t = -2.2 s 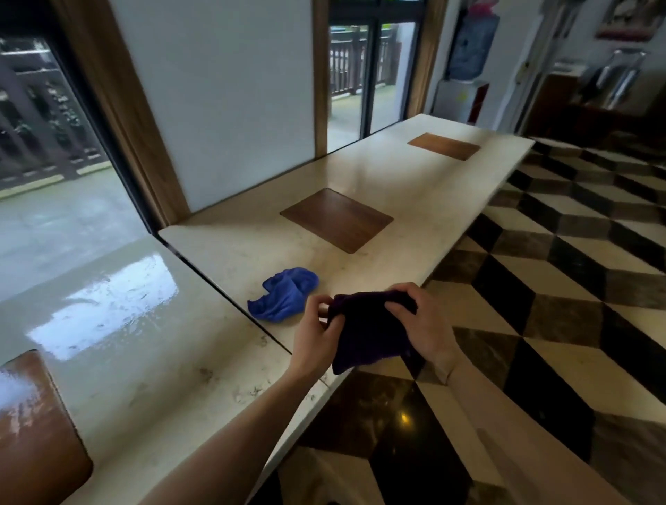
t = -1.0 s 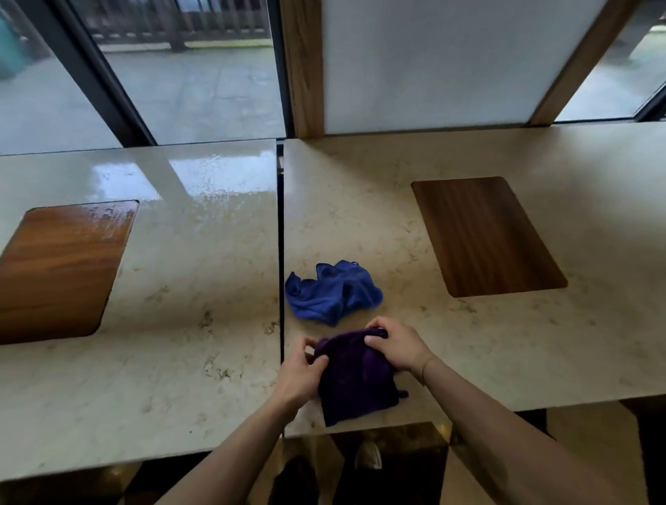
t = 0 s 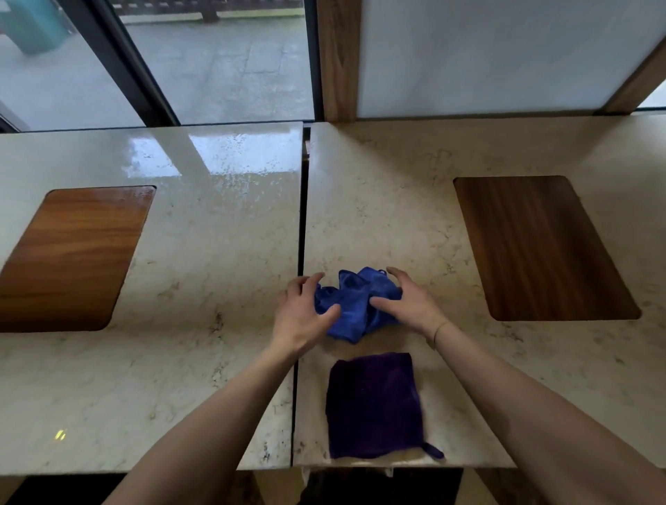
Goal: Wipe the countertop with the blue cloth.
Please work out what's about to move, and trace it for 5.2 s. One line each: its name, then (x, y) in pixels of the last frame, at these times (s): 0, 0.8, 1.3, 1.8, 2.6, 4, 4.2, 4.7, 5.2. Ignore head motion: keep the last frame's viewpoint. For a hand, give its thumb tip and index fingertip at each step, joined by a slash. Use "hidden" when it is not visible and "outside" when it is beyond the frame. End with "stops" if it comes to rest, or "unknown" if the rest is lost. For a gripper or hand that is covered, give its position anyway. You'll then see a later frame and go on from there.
blue cloth: (356, 302) (359, 285) (274, 314) (169, 296) (199, 354) (249, 269) (266, 211) (241, 137) (200, 225)
left hand: (340, 308)/(324, 278) (295, 287)/(307, 279) (165, 309)/(190, 295) (66, 314)/(82, 292) (129, 367)/(133, 352) (135, 265)/(135, 243) (136, 267)/(136, 245) stops
right hand: (374, 302)/(386, 268) (399, 279)/(392, 252) (344, 251)/(331, 245) (236, 275)/(229, 261) (188, 366)/(198, 325) (204, 257)/(230, 235) (224, 197)/(248, 181) (205, 134)/(219, 125) (157, 239)/(168, 221)

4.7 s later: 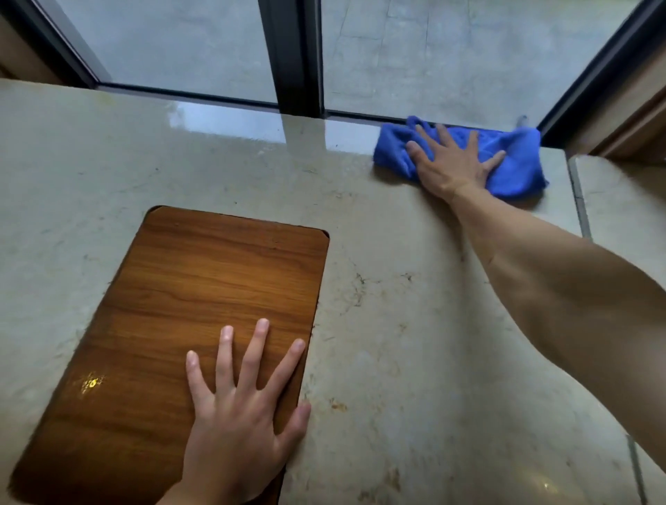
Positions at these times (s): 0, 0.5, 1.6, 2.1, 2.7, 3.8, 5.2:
blue cloth: (460, 159) (427, 349) (346, 494) (391, 176) (316, 206) (189, 417) (141, 345)
left hand: (306, 400)/(293, 342) (305, 411)/(297, 351) (165, 324)/(167, 276) (169, 324)/(171, 275) (163, 318)/(161, 264) (66, 287)/(65, 238) (78, 263)/(82, 220)
right hand: (409, 146)/(420, 130) (355, 363)/(365, 319) (295, 424)/(322, 383) (349, 141)/(363, 127) (270, 216)/(309, 184) (142, 407)/(174, 365) (97, 372)/(118, 326)

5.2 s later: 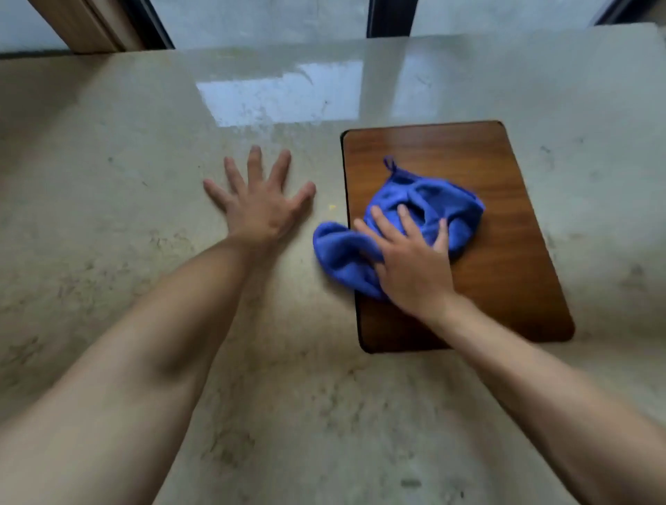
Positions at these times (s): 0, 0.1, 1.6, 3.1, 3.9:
blue cloth: (401, 231) (411, 301) (319, 53) (280, 270) (208, 80)
left hand: (311, 184)/(284, 155) (311, 186)/(283, 155) (309, 182)/(279, 143) (129, 268)/(120, 231) (130, 268)/(113, 227)
right hand: (374, 259)/(360, 230) (387, 346)/(375, 303) (297, 65)/(288, 42) (237, 260)/(249, 231) (188, 107)/(174, 87)

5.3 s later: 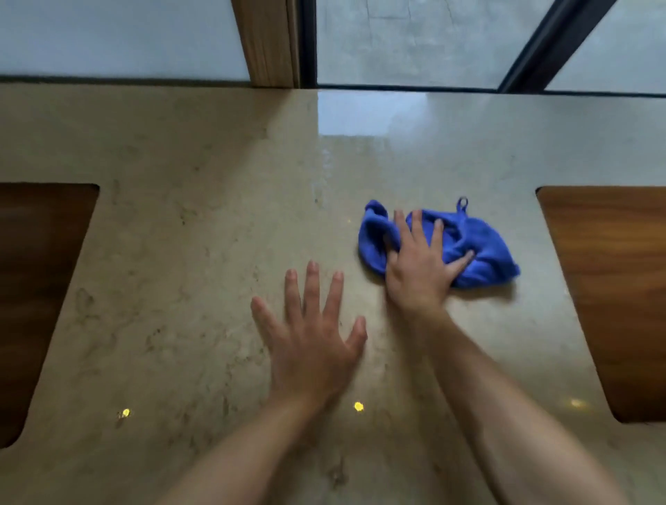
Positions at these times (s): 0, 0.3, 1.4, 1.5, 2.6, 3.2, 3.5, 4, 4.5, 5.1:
blue cloth: (437, 246) (391, 118) (398, 455) outside (356, 131) (276, 206) (263, 491) outside (229, 258) (224, 127)
left hand: (356, 322)/(334, 276) (359, 320)/(336, 275) (300, 383)/(297, 320) (270, 372)/(265, 312) (223, 319)/(214, 264) (201, 308)/(198, 270) (188, 304)/(187, 275) (172, 290)/(168, 251) (105, 243)/(100, 201) (106, 241)/(97, 201)
right hand: (388, 232)/(396, 204) (357, 131)/(364, 98) outside/(362, 425) outside (302, 126)/(337, 112) (227, 243)/(259, 199) outside/(245, 447) outside (164, 249)/(216, 218) (167, 139)/(201, 113)

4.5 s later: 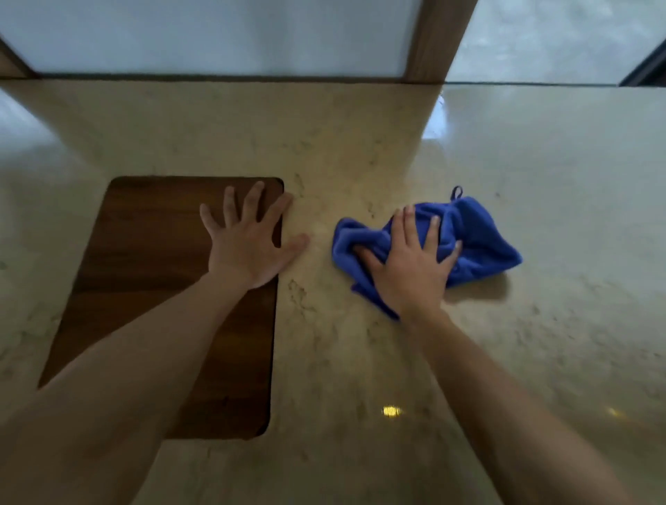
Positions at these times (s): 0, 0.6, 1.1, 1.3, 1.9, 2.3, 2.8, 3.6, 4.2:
blue cloth: (425, 250) (389, 121) (359, 312) outside (324, 412) (353, 164) (396, 126) outside outside
left hand: (306, 234)/(287, 194) (302, 233)/(282, 194) (276, 229)/(271, 208) (283, 231)/(273, 210) (268, 218)/(260, 204) (256, 218)/(248, 204) (283, 222)/(254, 203) (345, 478)/(308, 393) outside
right hand: (362, 241)/(401, 210) (335, 134)/(357, 109) (298, 372)/(317, 303) outside/(338, 483) (249, 399)/(306, 353) (297, 156)/(332, 133) (344, 135)/(364, 119) outside/(378, 500) outside

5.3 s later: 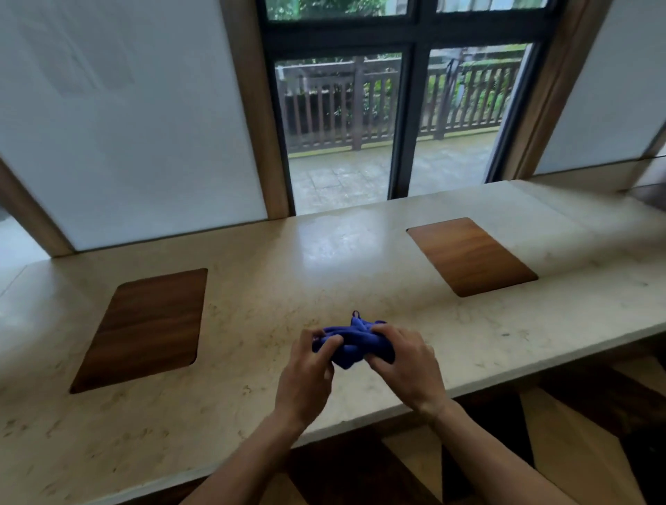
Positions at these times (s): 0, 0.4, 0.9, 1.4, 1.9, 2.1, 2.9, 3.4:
blue cloth: (354, 343) (489, 313) (637, 302) outside outside outside outside outside
left hand: (333, 363)/(344, 339) (460, 324)/(474, 305) (605, 299)/(615, 287) outside outside outside outside outside
right hand: (370, 354)/(373, 327) (505, 334)/(518, 300) (646, 322)/outside outside outside outside outside outside

